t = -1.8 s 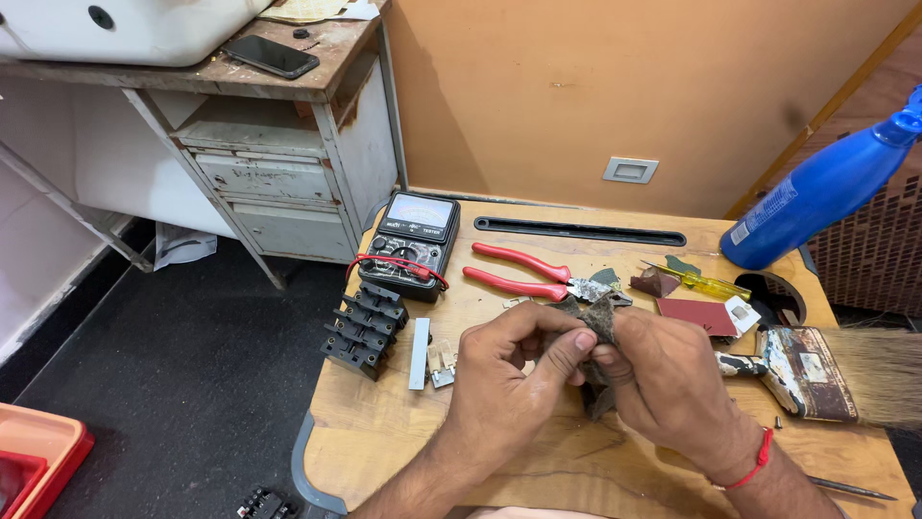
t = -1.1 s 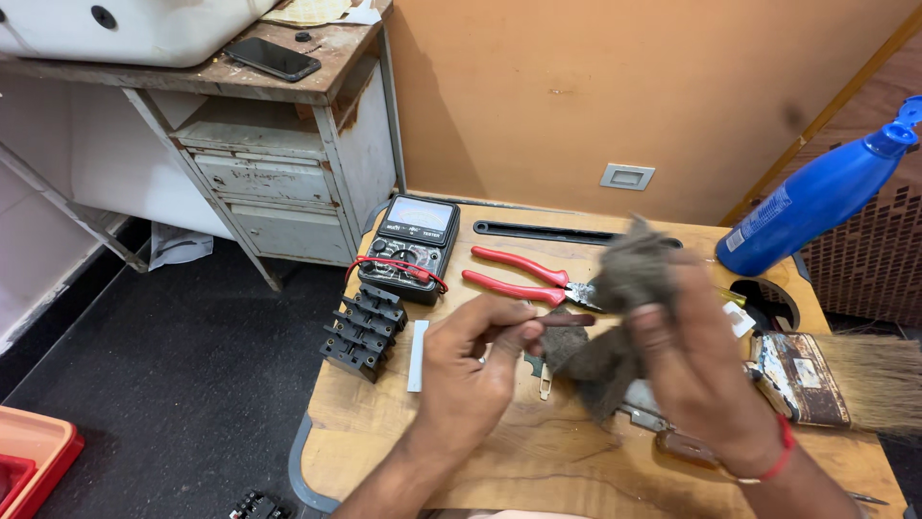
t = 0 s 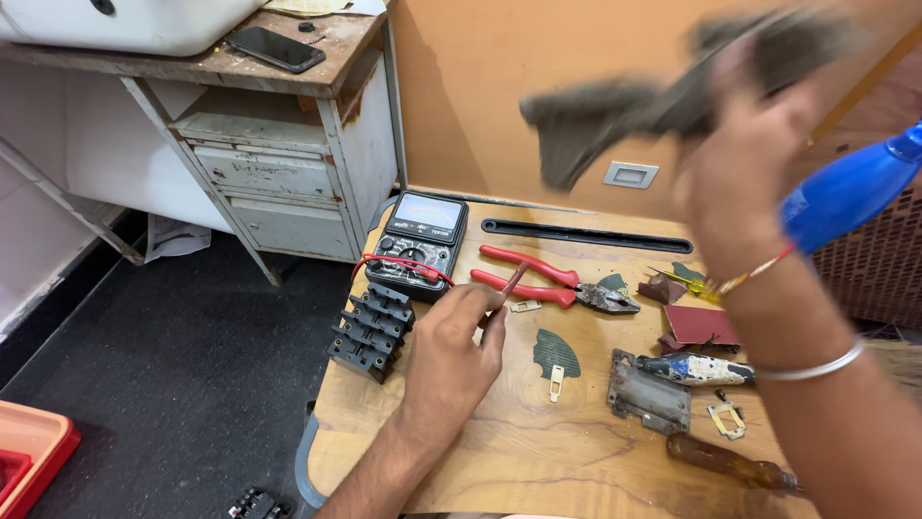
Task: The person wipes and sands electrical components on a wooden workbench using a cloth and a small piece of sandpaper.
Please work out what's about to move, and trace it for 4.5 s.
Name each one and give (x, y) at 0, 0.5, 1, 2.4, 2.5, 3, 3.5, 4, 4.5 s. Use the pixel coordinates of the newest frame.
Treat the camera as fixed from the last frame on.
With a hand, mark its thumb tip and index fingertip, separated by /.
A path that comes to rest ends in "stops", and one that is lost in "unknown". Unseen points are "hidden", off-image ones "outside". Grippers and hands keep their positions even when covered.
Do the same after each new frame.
grey cleaning cloth: (684, 98) (569, 249) (567, 247) (575, 242) stops
rolled maroon sandpaper: (509, 285) (513, 302) (505, 305) (494, 312) stops
small slotted metal contact strip: (556, 382) (556, 382) (556, 382) (556, 382) (556, 382) (558, 385) (602, 386) (610, 334) (592, 341)
left hand: (501, 316)/(497, 301) (488, 341)/(508, 306) (480, 340)/(484, 321) (456, 419)/(443, 403) (456, 417)/(444, 397) (481, 418)/(473, 398) (565, 415)/(550, 387) (568, 419)/(555, 391) (570, 426)/(564, 379)
right hand: (740, 36)/(762, 21) (585, 245)/(606, 224) (579, 249)/(581, 227) (530, 324)/(515, 312) (552, 339)/(541, 325) (574, 388)/(569, 370) (645, 403)/(626, 391) (627, 351)/(624, 349) (601, 366)/(599, 354)

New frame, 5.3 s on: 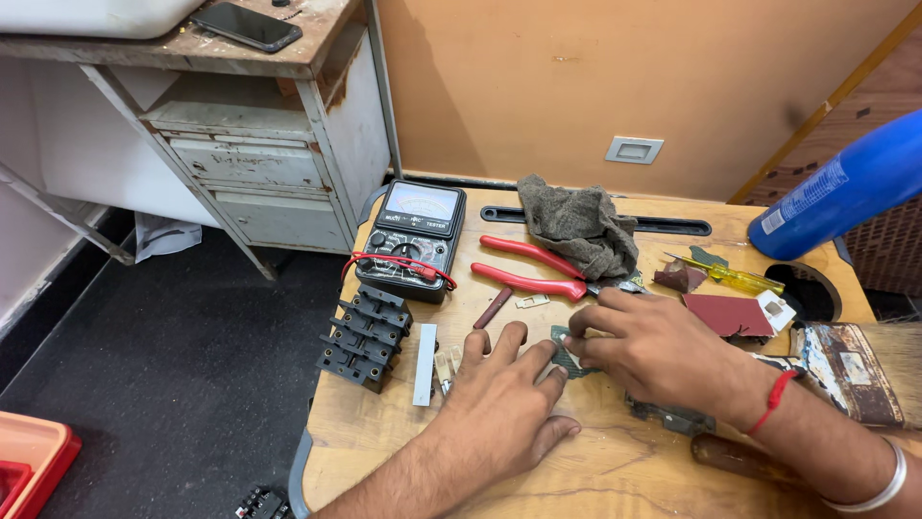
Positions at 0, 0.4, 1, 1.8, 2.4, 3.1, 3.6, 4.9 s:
small slotted metal contact strip: (569, 347) (570, 338) hidden hidden hidden hidden (576, 367) (566, 362)
left hand: (569, 436)/(545, 387) (565, 436)/(553, 388) (566, 433)/(554, 385) (568, 448)/(546, 380) (591, 475)/(552, 368) (579, 477)/(538, 385) (570, 458)/(550, 382) (560, 451)/(543, 386)
right hand: (610, 368)/(573, 349) (594, 359)/(576, 340) (584, 373)/(587, 358) (572, 368)/(577, 353) (582, 388)/(586, 377) (580, 367)/(583, 356) (586, 389)/(586, 376) (574, 384)/(582, 376)

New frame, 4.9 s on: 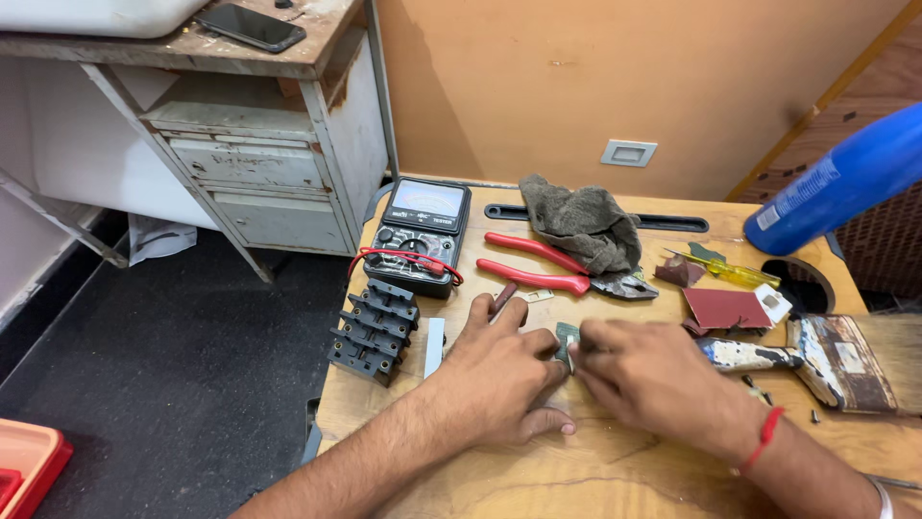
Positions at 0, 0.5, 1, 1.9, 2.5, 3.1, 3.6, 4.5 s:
small slotted metal contact strip: (572, 350) (581, 360) (580, 357) (598, 316) (578, 347) (573, 323) (568, 341) (580, 357)
left hand: (567, 436)/(549, 374) (571, 436)/(557, 372) (569, 436)/(549, 370) (570, 436)/(550, 369) (569, 438)/(554, 368) (566, 437)/(547, 366) (569, 448)/(540, 371) (569, 455)/(546, 367)
right hand: (579, 371)/(587, 364) (590, 376)/(592, 364) (592, 379)/(583, 346) (615, 307)/(614, 309) (600, 359)/(597, 343) (590, 357)/(586, 346) (586, 369)/(585, 366) (596, 386)/(589, 376)

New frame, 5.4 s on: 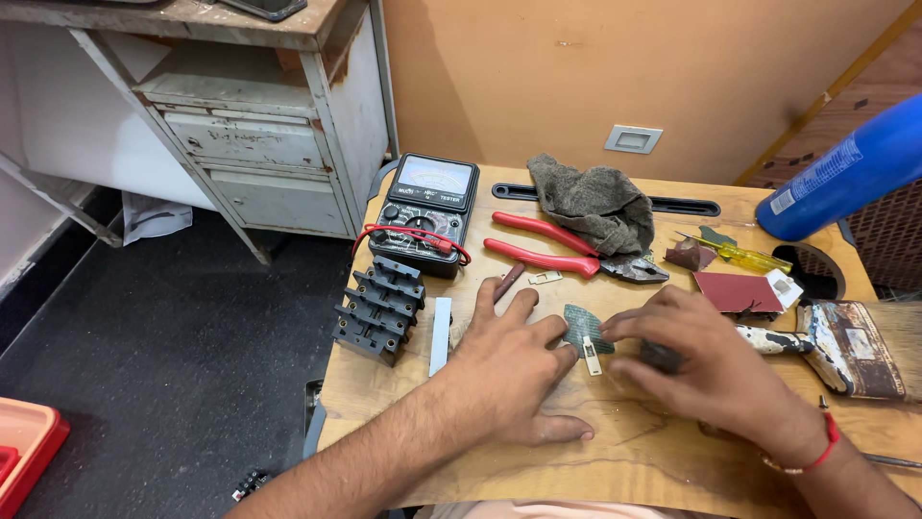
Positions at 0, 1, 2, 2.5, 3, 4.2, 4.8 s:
small slotted metal contact strip: (591, 356) (608, 314) (581, 344) (589, 340) (593, 370) (586, 329) (583, 355)
right hand: (619, 371)/(608, 335) (632, 308)/(649, 304) (600, 382)/(588, 330) (597, 381)/(596, 332) (607, 416)/(609, 375) (609, 387)/(622, 367) (617, 419)/(610, 394)

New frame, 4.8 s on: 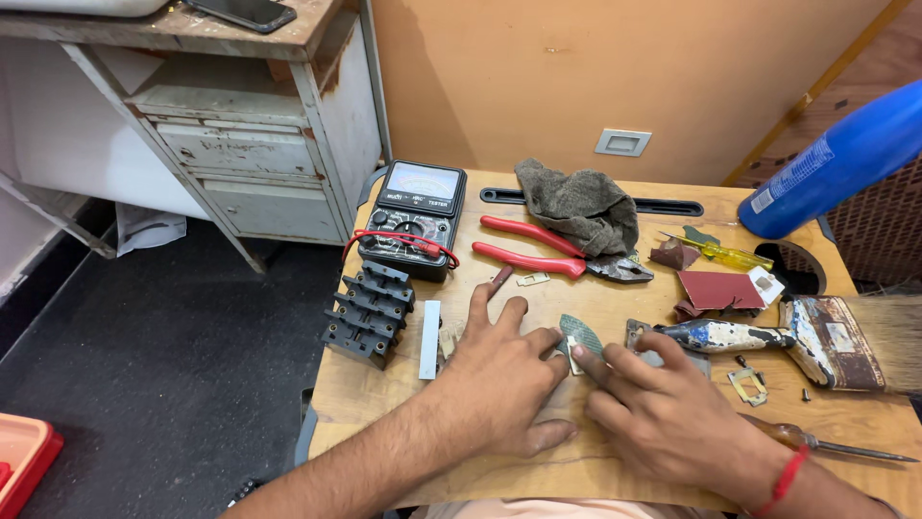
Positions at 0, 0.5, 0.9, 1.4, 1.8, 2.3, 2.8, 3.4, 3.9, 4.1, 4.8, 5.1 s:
rolled maroon sandpaper: (498, 281) (498, 281) (498, 281) (498, 281) (498, 281) (498, 281) hidden hidden (570, 303) (597, 308) (602, 327) (598, 330)
small slotted metal contact strip: (573, 356) (581, 360) (578, 349) (603, 331) (609, 337) (558, 309) (538, 295) (502, 268) (512, 279) (536, 297) (565, 318) (573, 321)
left hand: (564, 436)/(543, 369) (562, 437)/(545, 369) (563, 436)/(543, 371) (567, 434)/(549, 372) (598, 373)/(586, 339) (561, 320)/(559, 307) (540, 306)/(541, 294) (501, 277)/(498, 265) (512, 290)/(511, 278) (538, 303)/(536, 296) (568, 328)/(563, 313) (561, 328)/(563, 318)
right hand: (608, 419)/(600, 395) (591, 389)/(633, 379) (590, 373)/(628, 367) (631, 337)/(678, 344) (638, 347)/(703, 369) (601, 365)/(621, 333) (584, 364)/(594, 337) (549, 323)/(541, 303) (578, 299)/(559, 299) (615, 305)/(592, 301) (608, 338)/(606, 321) (605, 342)/(598, 316)

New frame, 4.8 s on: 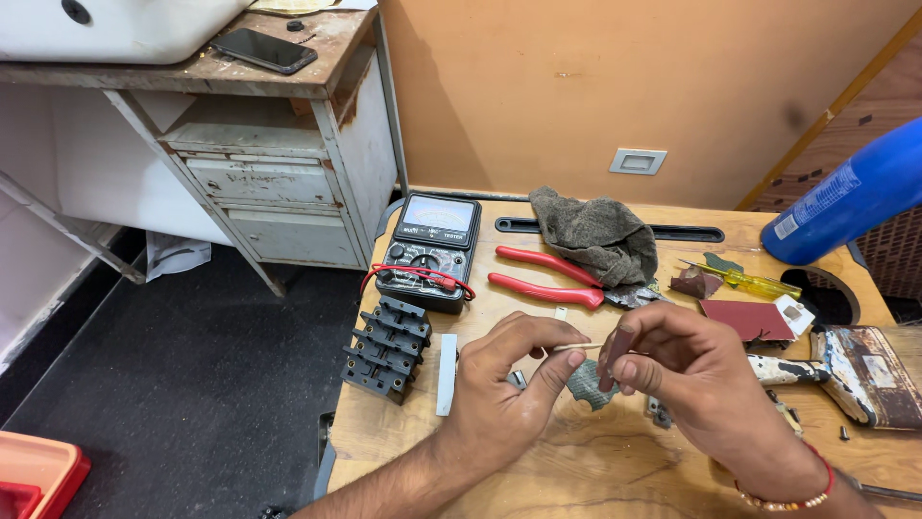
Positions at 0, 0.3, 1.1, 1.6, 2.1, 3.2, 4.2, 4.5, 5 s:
rolled maroon sandpaper: (614, 358) (609, 361) (584, 351) (579, 355) (581, 361) (590, 340) (626, 316) (597, 373) (597, 340)
small slotted metal contact strip: (576, 347) (584, 351) (568, 358) hidden hidden hidden (588, 369) (578, 360) (577, 362)
left hand: (579, 358)/(574, 343) (572, 358)/(574, 348) (561, 354)/(559, 349) (555, 364)/(563, 357) (553, 358)/(560, 353) (556, 376)/(572, 369) (559, 373)/(567, 374) (566, 359)/(567, 365) (559, 360)/(564, 367)
right hand: (622, 366)/(620, 347) (618, 371)/(611, 343) (587, 356)/(586, 313) (593, 357)/(592, 318) (592, 365)/(599, 325) (599, 352)/(609, 324) (642, 321)/(633, 298) (614, 374)/(620, 349) (602, 349)/(611, 324)

